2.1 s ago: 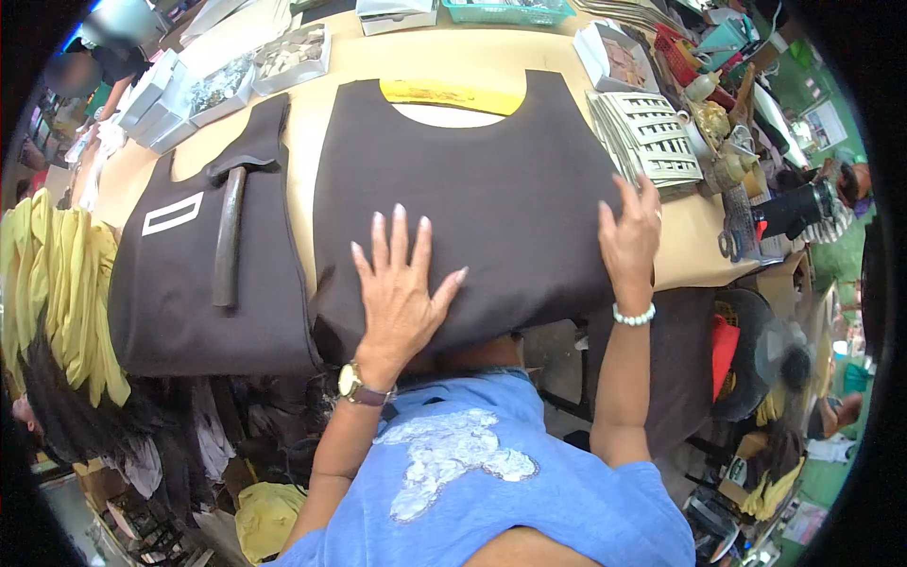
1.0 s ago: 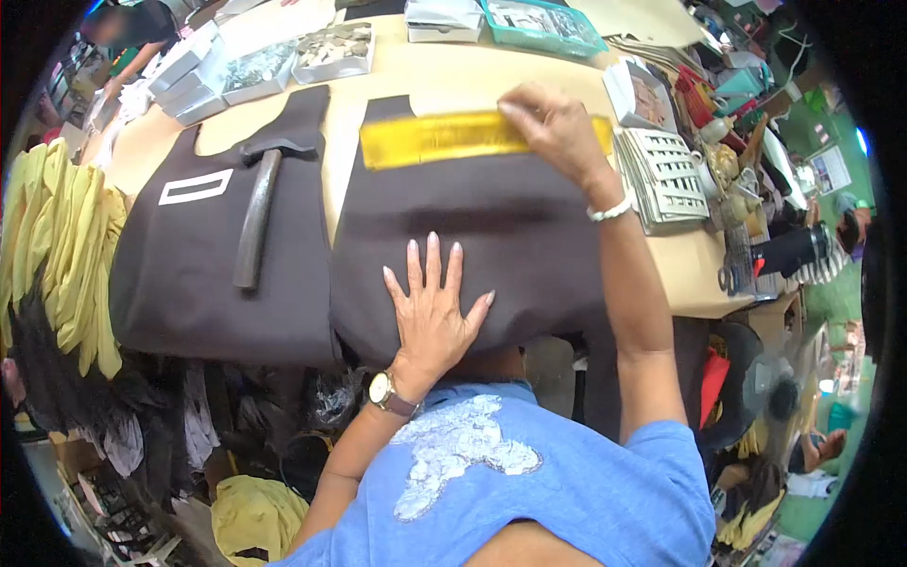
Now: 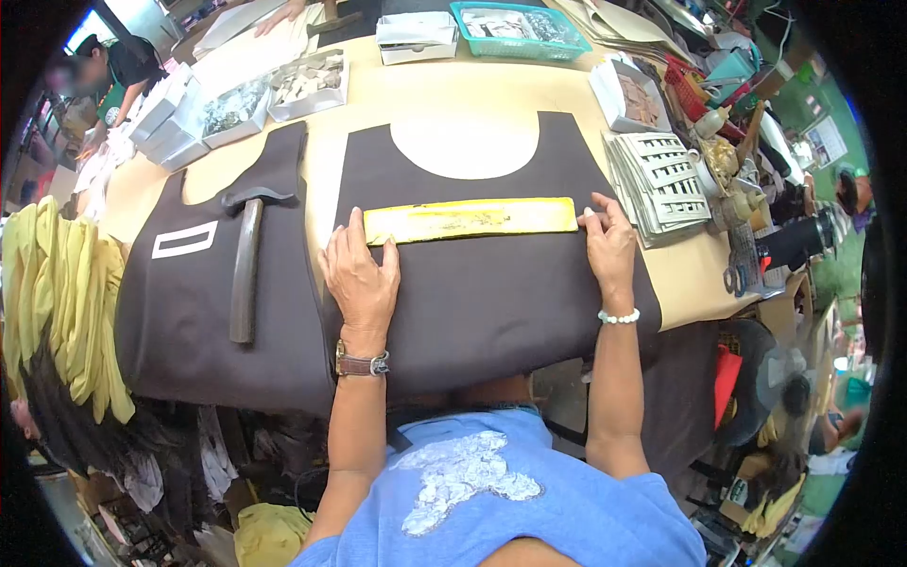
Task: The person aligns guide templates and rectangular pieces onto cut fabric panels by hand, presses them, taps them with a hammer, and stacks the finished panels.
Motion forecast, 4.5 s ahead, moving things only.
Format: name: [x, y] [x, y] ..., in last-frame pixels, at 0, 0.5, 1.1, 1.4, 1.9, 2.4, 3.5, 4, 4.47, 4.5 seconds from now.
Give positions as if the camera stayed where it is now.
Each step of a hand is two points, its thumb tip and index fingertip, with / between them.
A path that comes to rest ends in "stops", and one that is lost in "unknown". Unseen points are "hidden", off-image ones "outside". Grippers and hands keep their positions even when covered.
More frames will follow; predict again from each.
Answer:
yellow strip template: [471, 218] [477, 207] stops
left hand: [386, 242]/[353, 212] [392, 249]/[376, 210] [392, 249]/[381, 216] [394, 248]/[390, 221] stops
right hand: [590, 211]/[593, 197] [588, 218]/[593, 198] [585, 222]/[584, 202] [583, 222]/[581, 204] [578, 225]/[579, 203] stops

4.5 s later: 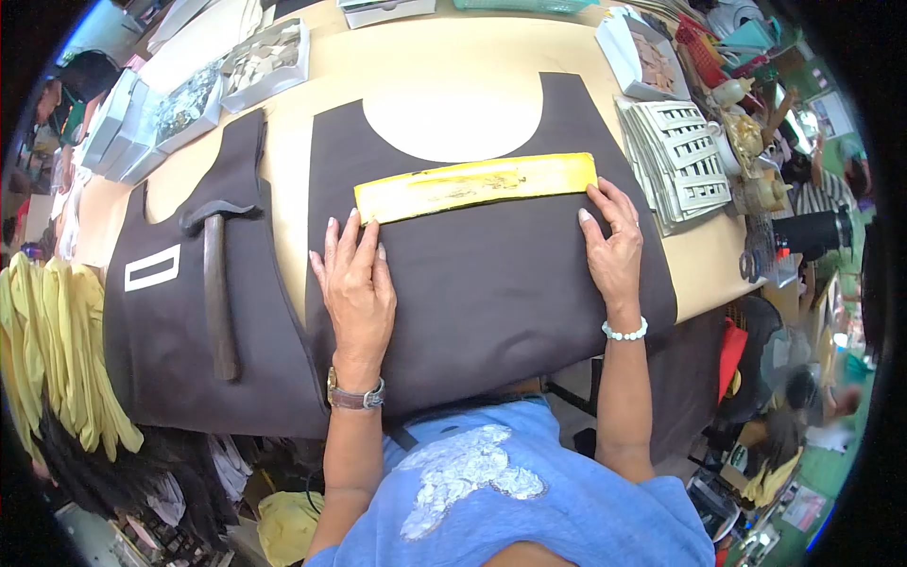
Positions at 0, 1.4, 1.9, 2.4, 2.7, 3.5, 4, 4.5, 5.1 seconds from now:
white rectangular frame piece: hidden hidden [697, 168] [716, 169] [507, 222] [490, 225] stops
left hand: [377, 253]/[372, 222] [439, 192]/[425, 203] [419, 196]/[409, 200] [396, 198]/[406, 188] [389, 203]/[405, 187] [410, 227]/[405, 189] stops
right hand: [585, 215]/[591, 188] [707, 171]/[706, 163] [681, 189]/[690, 189] [717, 197]/[729, 178] [570, 205]/[584, 173] [561, 207]/[581, 174] [562, 212]/[580, 182] stops

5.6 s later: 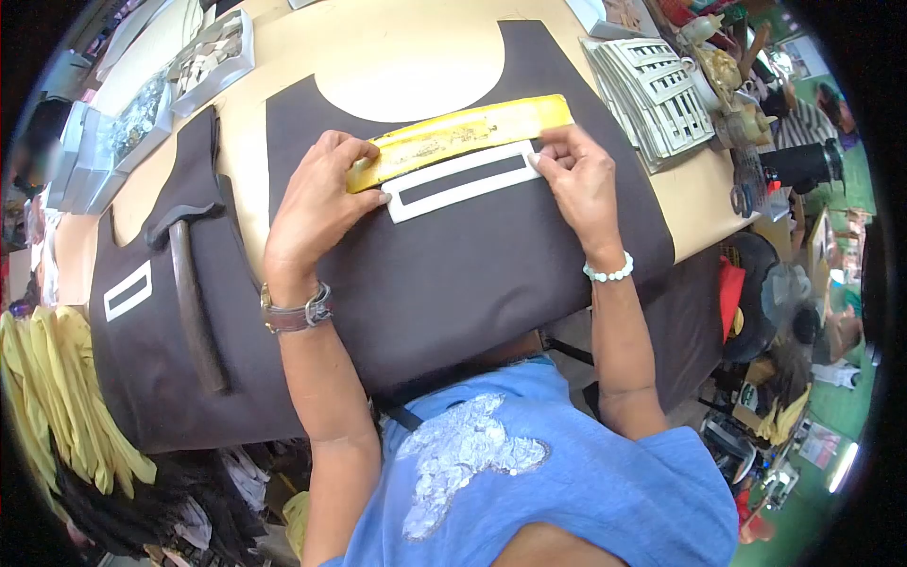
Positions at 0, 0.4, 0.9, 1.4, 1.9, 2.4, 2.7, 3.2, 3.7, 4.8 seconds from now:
yellow strip template: [458, 135] [458, 135] [458, 135] [458, 135] [458, 135] [418, 96] [408, 32] stops
dark brown fabric panel: [473, 234] [473, 234] [473, 234] [473, 234] [473, 234] [473, 234] [473, 234] [371, 453] outside [196, 351]
white rectangular frame piece: [461, 180] [459, 177] [460, 177] [460, 177] [460, 177] [460, 177] [460, 177] [369, 428] hidden [102, 282]
left hand: [378, 195]/[370, 157] [383, 236]/[395, 208] [377, 244]/[391, 202] [374, 243]/[397, 202] [380, 263]/[385, 219] [341, 243]/[298, 208] [344, 245]/[302, 217] [261, 512]/[186, 503] unknown
right hand: [537, 158]/[544, 136] [554, 158]/[543, 145] [466, 196]/[459, 147] [548, 158]/[546, 120] [560, 197]/[558, 155] [442, 106]/[429, 84] [492, 58]/[521, 29] [679, 201]/[665, 152] unknown

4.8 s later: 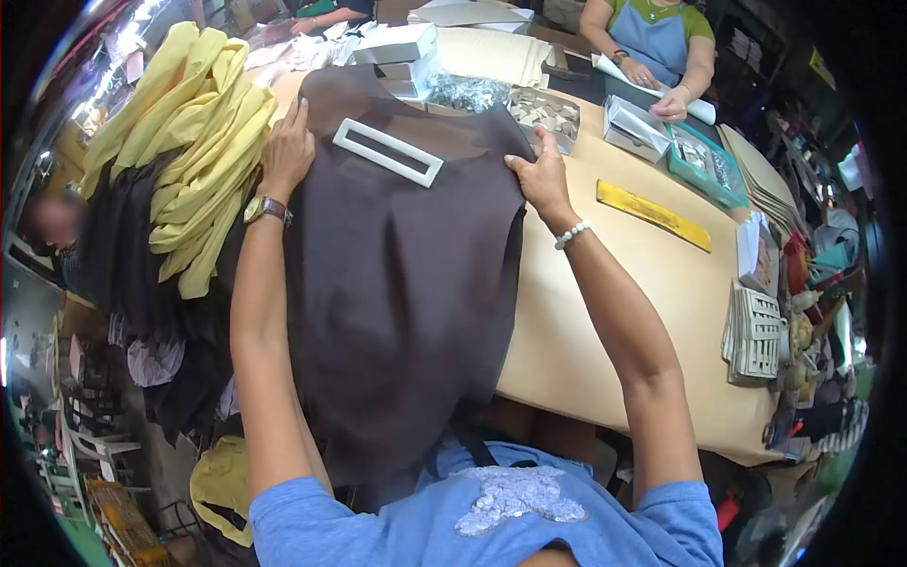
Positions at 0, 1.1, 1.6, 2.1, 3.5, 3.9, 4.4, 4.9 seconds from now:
white rectangular frame piece: [388, 152] [393, 178] stops
hammer: hidden hidden hidden [558, 252] [469, 238] stops
dark brown fabric panel: hidden hidden hidden hidden [679, 526] [679, 529] [749, 487] [704, 332]
left hand: [304, 130]/[303, 100] [398, 158]/[377, 138] [426, 189]/[404, 162] [430, 192]/[404, 163] [383, 172]/[387, 156] [392, 169]/[387, 148] [659, 381]/[671, 320] [641, 346]/[641, 308]
right hand: [505, 157]/[530, 129] [515, 161]/[542, 136] [521, 219]/[528, 178] [599, 217]/[614, 185] [701, 463]/[714, 468] [700, 465]/[702, 465] [800, 488]/[802, 469] [750, 253]/[724, 225]

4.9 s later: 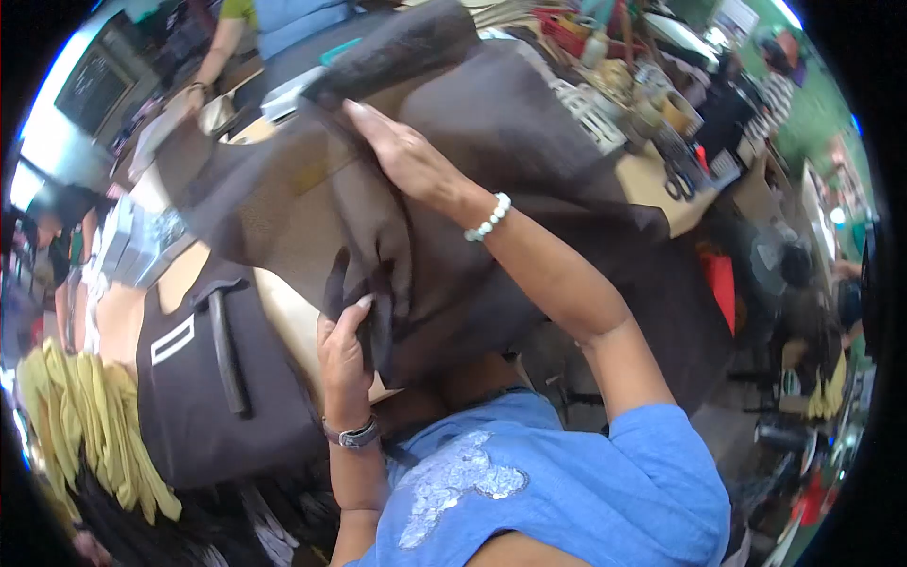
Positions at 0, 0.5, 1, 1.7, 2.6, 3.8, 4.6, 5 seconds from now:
yellow strip template: [361, 145] [361, 145] [361, 145] [361, 145] [337, 152] [405, 272] stops
dark brown fabric panel: [432, 213] [411, 273] [418, 275] [434, 314] stops
left hand: [364, 300]/[349, 264] [302, 336]/[276, 312] [417, 335]/[372, 291] [434, 349]/[396, 300] [405, 337]/[382, 305] [349, 342]/[331, 324] [352, 343]/[332, 322] unknown
right hand: [365, 111]/[346, 114] [456, 243]/[474, 184] [530, 304]/[564, 275] [502, 271]/[520, 223] [334, 143]/[347, 134] [513, 234]/[514, 209] [506, 240]/[504, 225] [503, 245]/[501, 232]

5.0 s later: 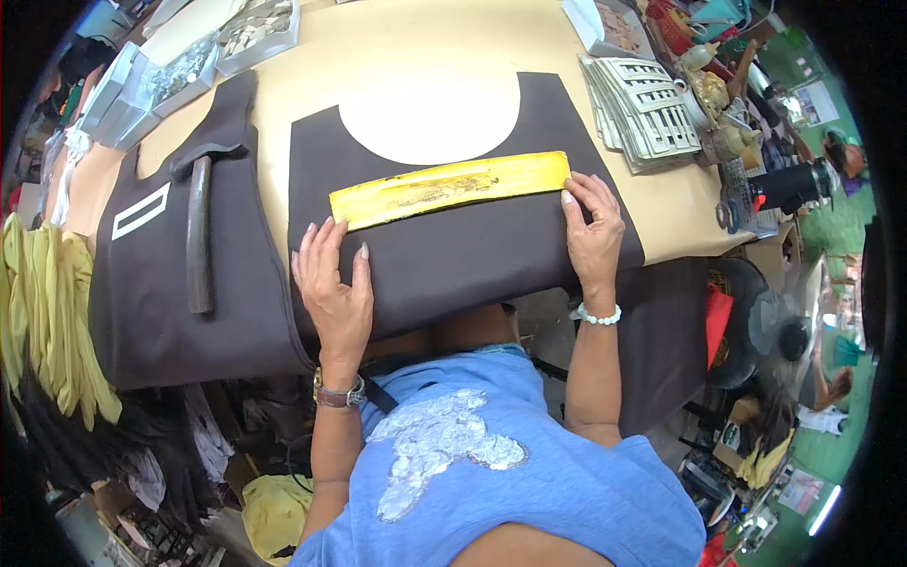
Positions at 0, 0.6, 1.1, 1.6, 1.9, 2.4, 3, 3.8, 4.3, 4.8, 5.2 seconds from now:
white rectangular frame piece: hidden hidden hidden hidden hidden hidden hidden hidden [660, 94] [653, 76] [560, 145]

